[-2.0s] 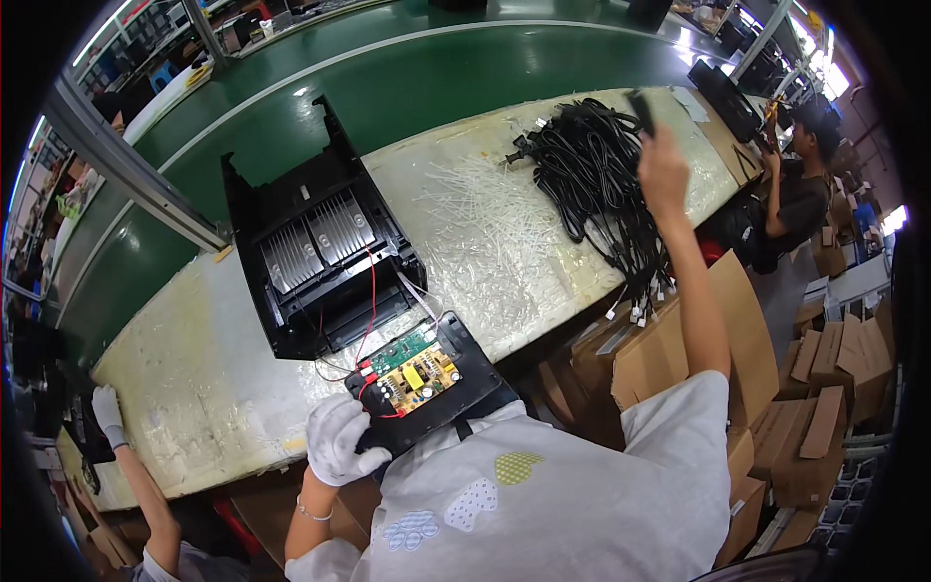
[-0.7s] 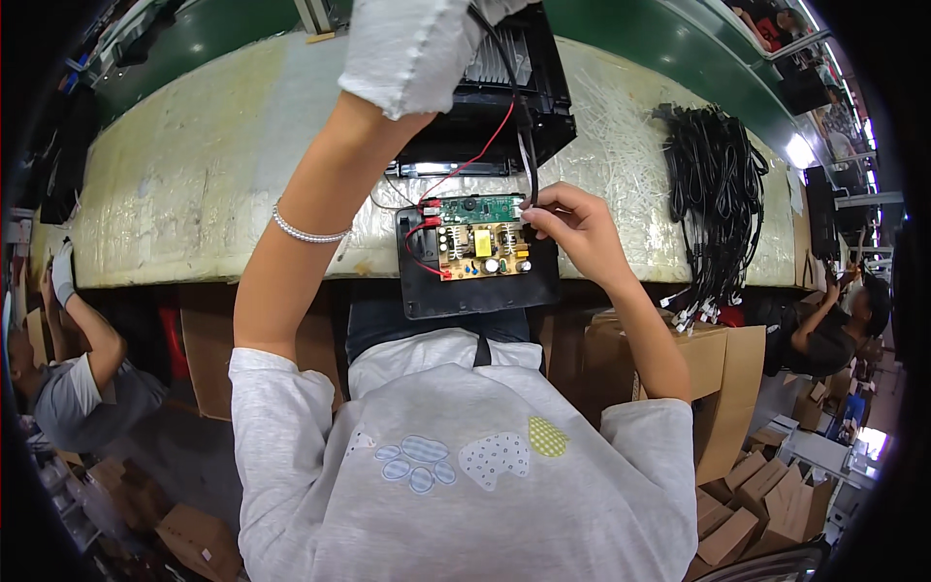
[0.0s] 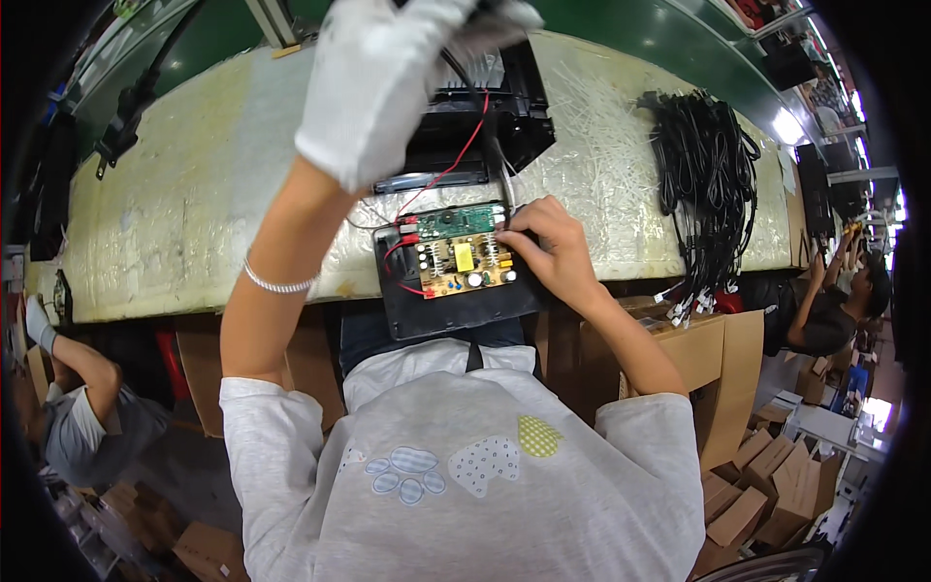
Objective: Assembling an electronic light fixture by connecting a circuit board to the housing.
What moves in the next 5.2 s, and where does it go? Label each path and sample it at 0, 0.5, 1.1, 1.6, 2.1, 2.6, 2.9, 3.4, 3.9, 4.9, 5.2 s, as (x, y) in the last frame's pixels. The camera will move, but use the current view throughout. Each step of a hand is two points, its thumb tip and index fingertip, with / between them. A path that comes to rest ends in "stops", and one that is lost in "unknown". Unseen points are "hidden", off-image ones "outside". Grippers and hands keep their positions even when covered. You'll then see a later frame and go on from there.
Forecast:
black power cord: (465, 58) (493, 97) (493, 97) (493, 97) (493, 97) (493, 97) (493, 97) (493, 97) (493, 97) hidden hidden
white zip tie: hidden hidden (584, 156) (512, 198) (482, 184) (520, 185) (518, 184) (523, 186) (529, 182) hidden hidden
left hand: outside (476, 225)/(473, 208) (479, 209)/(507, 197) (478, 202)/(483, 193) (467, 195)/(461, 189) (488, 198)/(519, 187) (487, 208)/(516, 185) (488, 202)/(516, 189) (501, 189)/(487, 164) (453, 370)/(469, 350) (429, 301)/(394, 289)
right hand: (505, 233)/(513, 231) (555, 120)/(560, 112) (576, 158)/(578, 155) (522, 205)/(520, 202) (509, 215)/(503, 200) (524, 196)/(526, 185) (526, 193)/(526, 185) (523, 194)/(526, 188) (549, 192)/(551, 186) (401, 199)/(359, 207) (425, 203)/(429, 173)

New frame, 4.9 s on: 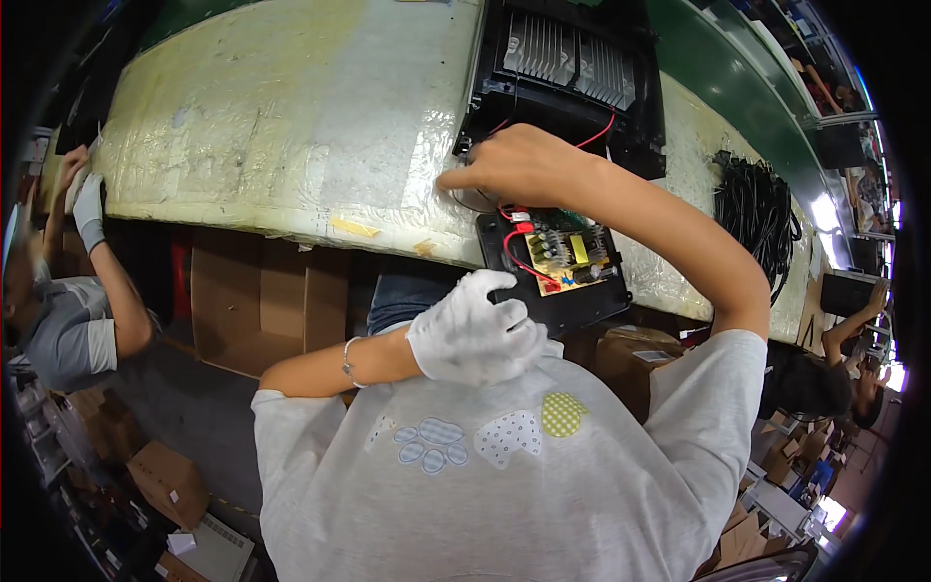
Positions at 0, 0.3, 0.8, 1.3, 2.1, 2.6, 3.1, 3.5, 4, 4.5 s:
black ribbed cover with circuit board: (556, 266) (554, 250) (577, 230) (585, 219) (574, 210) (580, 211) (576, 213) (568, 206) (569, 212) (577, 198)
left hand: (509, 352)/(533, 337) (514, 282)/(488, 261) (534, 245)/(535, 199) (542, 222)/(542, 180) (549, 219)/(540, 168) (540, 225)/(525, 173) (536, 226)/(530, 183) (541, 225)/(530, 184) (545, 226)/(527, 179) (533, 217)/(515, 169)
right hand: (501, 177)/(456, 171) (542, 191)/(554, 166) (569, 197)/(557, 162) (583, 185)/(580, 166) (601, 198)/(575, 176) (571, 170)/(552, 152) (586, 186)/(571, 173) (586, 197)/(567, 180) (587, 197)/(566, 177) (596, 153)/(614, 105)

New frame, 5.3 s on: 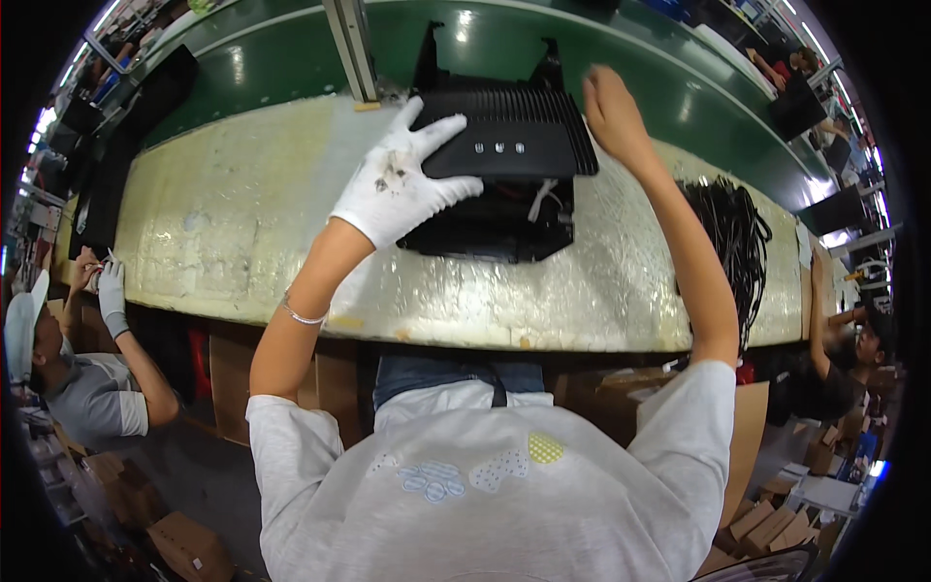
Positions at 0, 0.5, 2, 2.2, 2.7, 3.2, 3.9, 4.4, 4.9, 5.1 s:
black fixture housing with silver heat sinks: (492, 201) (514, 98) (579, 22) (579, 22) (579, 22) (579, 22) (579, 22) (579, 22) hidden hidden
black ribbed cover with circuit board: (503, 137) outside outside outside outside outside hidden hidden hidden hidden
left hand: (476, 193)/(454, 120) (487, 95)/(505, 48) (496, 120)/(478, 91) (488, 137)/(472, 109) (490, 134)/(471, 106) (487, 134)/(467, 109) (494, 139)/(488, 118) (478, 131)/(473, 112) (518, 122)/(525, 121) (602, 164)/(604, 156)
right hand: (580, 88)/(588, 76) (562, 153)/(583, 171) (785, 456)/(856, 369) (655, 353)/(671, 334) (611, 443)/(555, 355) (601, 517)/(514, 429) (509, 133)/(500, 109) (500, 143)/(500, 122) stops

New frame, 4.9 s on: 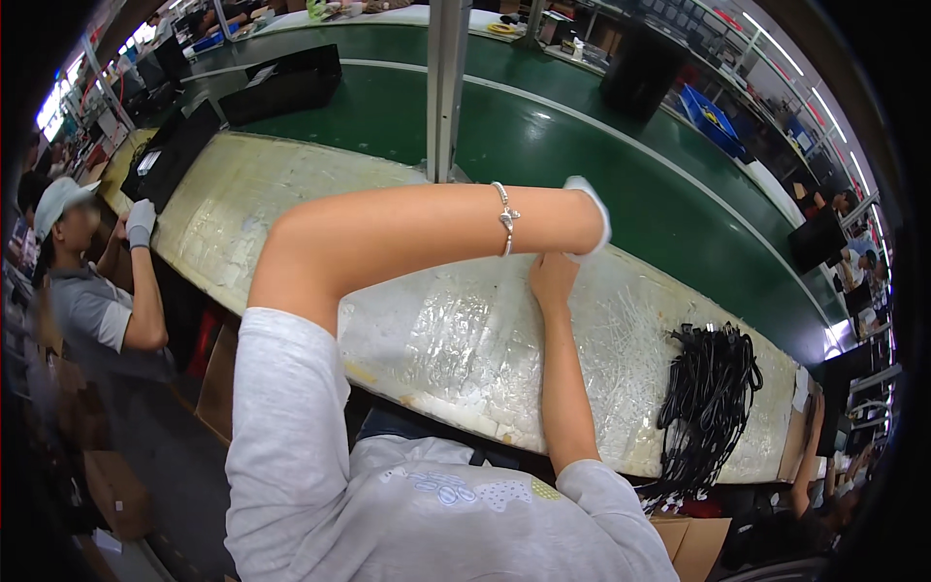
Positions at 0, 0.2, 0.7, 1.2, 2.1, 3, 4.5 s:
left hand: (560, 246)/(567, 245) (615, 307)/(620, 299) (642, 421)/(655, 397) (651, 456)/(673, 423) (648, 291)/(641, 282) (524, 242)/(521, 218) (520, 218)/(519, 193)

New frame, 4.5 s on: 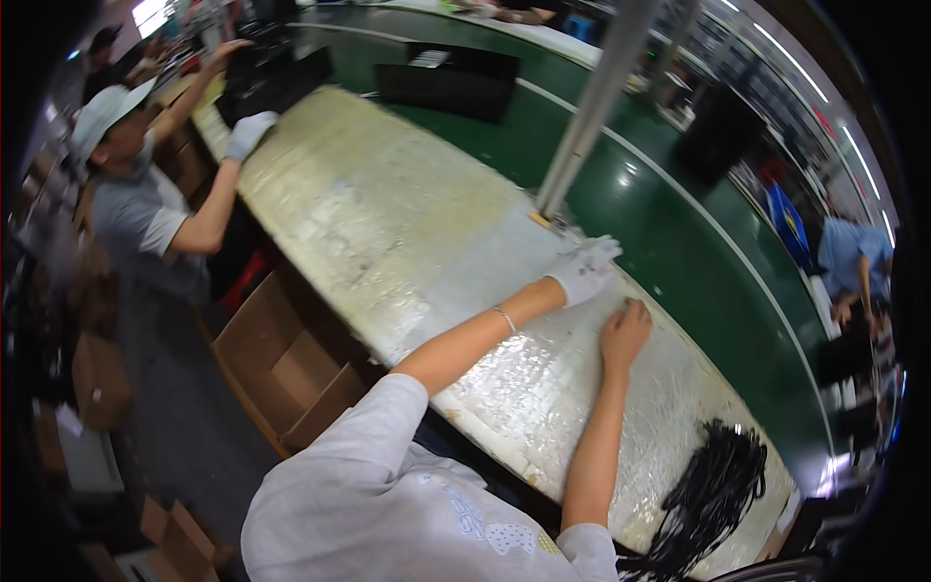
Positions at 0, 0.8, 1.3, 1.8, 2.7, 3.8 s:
black fixture housing with silver heat sinks: (274, 84) (371, 236) (490, 361) (589, 350) (608, 347) (608, 347)
black ribbed cover with circuit board: hidden (339, 175) (491, 331) (617, 287) (502, 433) (530, 440)
left hand: (608, 273)/(613, 247) (317, 162)/(289, 156) (458, 284)/(449, 251) (606, 241)/(583, 211) (435, 450)/(458, 422) (657, 171)/(668, 212)
right hand: (621, 313)/(629, 298) (426, 243)/(425, 217) (513, 446)/(539, 407) (661, 358)/(686, 320) (707, 470)/(724, 475) (602, 445)/(570, 429)

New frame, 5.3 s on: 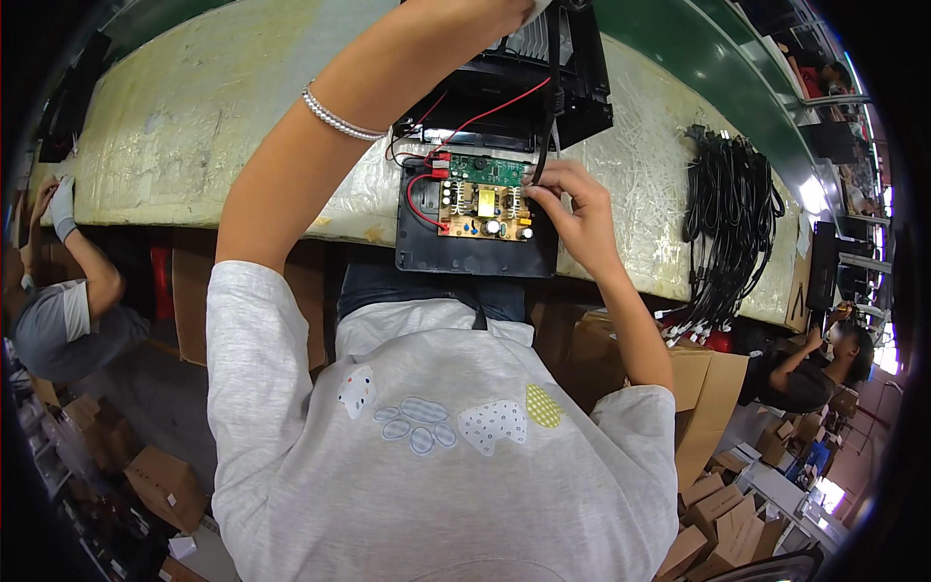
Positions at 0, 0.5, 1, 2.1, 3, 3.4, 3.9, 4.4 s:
black power cord: (554, 65) (557, 39) (559, 63) stops
white zip tie: hidden hidden (616, 128) (563, 166) (558, 161) (565, 156) (569, 152) (575, 162)
left hand: outside outside (502, 162)/(506, 155) (520, 154)/(515, 150) (548, 156)/(560, 148) (532, 168)/(560, 158) (537, 171)/(544, 160) (542, 170)/(564, 164)
right hand: (536, 191)/(535, 184) (580, 166)/(579, 161) (614, 136)/(616, 131) (576, 167)/(584, 162) (557, 167)/(564, 156) (562, 174)/(568, 163) stops

